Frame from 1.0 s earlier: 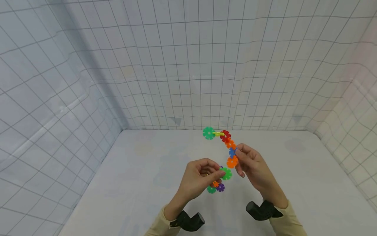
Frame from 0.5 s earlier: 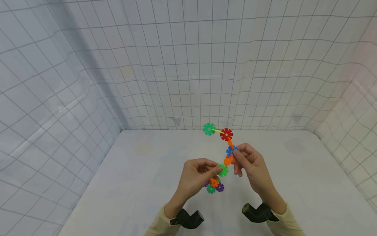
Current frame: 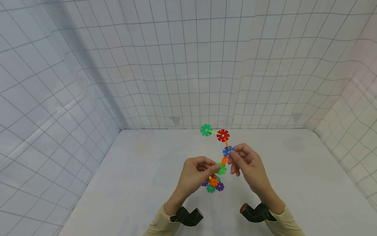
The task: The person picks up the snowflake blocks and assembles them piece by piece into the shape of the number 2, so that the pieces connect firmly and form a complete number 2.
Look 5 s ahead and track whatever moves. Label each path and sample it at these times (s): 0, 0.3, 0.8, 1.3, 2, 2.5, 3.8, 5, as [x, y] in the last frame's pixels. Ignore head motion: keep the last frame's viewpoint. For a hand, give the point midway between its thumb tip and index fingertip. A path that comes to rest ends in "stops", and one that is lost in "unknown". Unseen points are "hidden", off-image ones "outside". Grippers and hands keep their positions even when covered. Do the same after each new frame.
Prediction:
multicolored snowflake block chain: [229, 151] [228, 152] [227, 153] [227, 154] [227, 154] [218, 146] [228, 141] [227, 143]
light green snowflake block: [221, 168] [220, 169] [219, 170] [219, 169] [220, 170] [214, 163] [225, 156] [235, 159]
orange snowflake block: [214, 182] [214, 182] [214, 182] [214, 182] [214, 182] [214, 182] [214, 182] [216, 171]
left hand: [213, 167] [212, 168] [210, 168] [211, 167] [212, 168] [206, 160] [211, 181] [209, 172]
right hand: [226, 154] [223, 158] [222, 159] [222, 160] [223, 160] [212, 163] [222, 159] [230, 159]

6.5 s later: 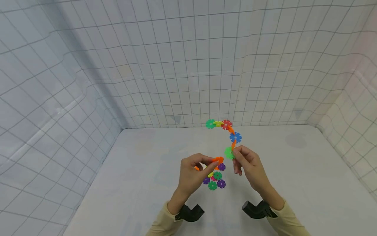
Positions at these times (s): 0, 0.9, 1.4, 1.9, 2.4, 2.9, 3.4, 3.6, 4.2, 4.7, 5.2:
multicolored snowflake block chain: [236, 138] [230, 139] [232, 138] [229, 139] [230, 140] [230, 141] [228, 143] [228, 141] [223, 137] [226, 135] [228, 134]
light green snowflake block: [230, 153] [234, 156] [228, 154] [227, 156] [226, 157] [227, 158] [226, 160] [226, 158] [223, 153] [226, 150] [231, 149]
orange snowflake block: [219, 160] [219, 160] [221, 162] [220, 163] [219, 163] [221, 164] [220, 166] [220, 164] [217, 159] [221, 156] [228, 157]
left hand: [210, 163] [211, 164] [213, 166] [213, 166] [213, 167] [214, 168] [215, 169] [214, 167] [211, 162] [206, 165] [201, 180]
right hand: [227, 155] [230, 156] [224, 156] [223, 158] [223, 159] [224, 161] [223, 163] [222, 161] [217, 159] [221, 155] [227, 154]

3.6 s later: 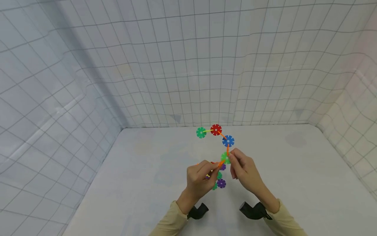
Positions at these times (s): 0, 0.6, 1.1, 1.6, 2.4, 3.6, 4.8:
multicolored snowflake block chain: [229, 141] [224, 137] [226, 135] [229, 134] [228, 133] [231, 132] [227, 133]
light green snowflake block: [226, 158] [224, 153] [226, 150] [231, 149] [233, 148] [233, 145] [230, 147]
orange snowflake block: [221, 164] [218, 159] [221, 156] [228, 156] [233, 156] [229, 151] [227, 155]
purple snowflake block: [207, 180] [207, 180] [207, 180] [206, 178] [206, 178] [206, 178] [215, 168]
left hand: [215, 166] [212, 162] [206, 164] [201, 180] [199, 178] [200, 180] [208, 169]
right hand: [223, 161] [218, 159] [221, 155] [227, 154] [231, 152] [227, 149] [225, 153]

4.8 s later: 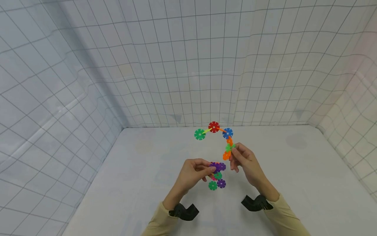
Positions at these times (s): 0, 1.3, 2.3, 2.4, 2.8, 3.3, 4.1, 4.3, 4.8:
multicolored snowflake block chain: [227, 133] [220, 138] [221, 139] [221, 138] [221, 137] [218, 135] [227, 125] stops
light green snowflake block: [230, 147] [224, 154] [224, 155] [225, 155] [224, 153] [222, 150] [234, 140] stops
orange snowflake block: [227, 155] [221, 161] [220, 162] [220, 162] [219, 159] [218, 158] [233, 146] [236, 146] [236, 145]
purple snowflake block: [215, 168] [217, 169] [217, 168] [217, 168] [215, 165] [215, 164] [230, 153] [233, 153] [233, 153]
left hand: [208, 169] [210, 168] [209, 168] [209, 167] [207, 163] [207, 163] [209, 163] [210, 167] [209, 184]
right hand: [225, 153] [219, 159] [219, 161] [219, 161] [218, 162] [211, 169] [227, 156] [230, 155] [230, 156]

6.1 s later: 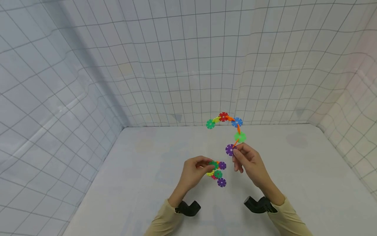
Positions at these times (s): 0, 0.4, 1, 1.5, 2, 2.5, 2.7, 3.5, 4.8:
multicolored snowflake block chain: [237, 123] [234, 125] [229, 127] [232, 129] [230, 130] [225, 131] [229, 130] [230, 128] [232, 124]
light green snowflake block: [240, 138] [238, 140] [232, 143] [234, 146] [232, 147] [229, 145] [231, 143] [233, 141] [235, 139]
orange snowflake block: [236, 143] [232, 146] [228, 149] [229, 153] [227, 153] [225, 151] [228, 149] [230, 147] [231, 145]
purple snowflake block: [231, 149] [228, 152] [222, 155] [223, 158] [221, 159] [220, 156] [224, 153] [225, 151] [226, 151]
dark green snowflake block: [213, 165] [217, 164] [217, 163] [217, 165] [216, 165] [216, 162] [219, 160] [221, 158] [221, 157]
left hand: [208, 165] [209, 165] [210, 166] [211, 169] [212, 168] [210, 165] [205, 164] [196, 165] [191, 170]
right hand: [227, 153] [224, 155] [219, 161] [221, 164] [219, 165] [217, 161] [220, 159] [221, 157] [223, 156]

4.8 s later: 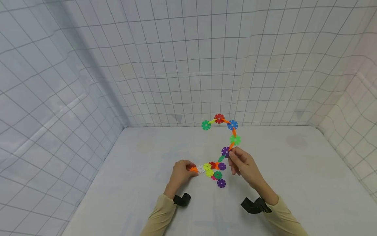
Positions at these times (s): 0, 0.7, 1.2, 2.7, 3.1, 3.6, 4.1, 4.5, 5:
multicolored snowflake block chain: [233, 125] [237, 121] [237, 121] [242, 130] [242, 131] [240, 131] [238, 131] [235, 125] [231, 121]
light green snowflake block: [235, 140] [240, 138] [241, 139] [241, 148] [242, 150] [240, 149] [239, 149] [238, 143] [235, 138]
orange snowflake block: [232, 146] [237, 145] [238, 146] [235, 155] [235, 156] [234, 156] [232, 156] [233, 150] [231, 144]
purple snowflake block: [226, 151] [231, 152] [232, 153] [226, 159] [227, 160] [226, 159] [225, 159] [227, 155] [225, 152]
dark green snowflake block: [221, 158] [227, 160] [227, 161] [220, 165] [220, 165] [219, 165] [219, 165] [221, 162] [220, 159]
orange snowflake block: [193, 169] [192, 171] [210, 166] [213, 170] [214, 170] [213, 170] [214, 170] [216, 168] [215, 165]
left hand: [191, 171] [187, 172] [203, 167] [205, 170] [205, 170] [204, 169] [205, 170] [208, 169] [207, 166]
right hand: [223, 157] [229, 158] [230, 159] [224, 167] [224, 168] [224, 168] [222, 168] [224, 164] [215, 169]

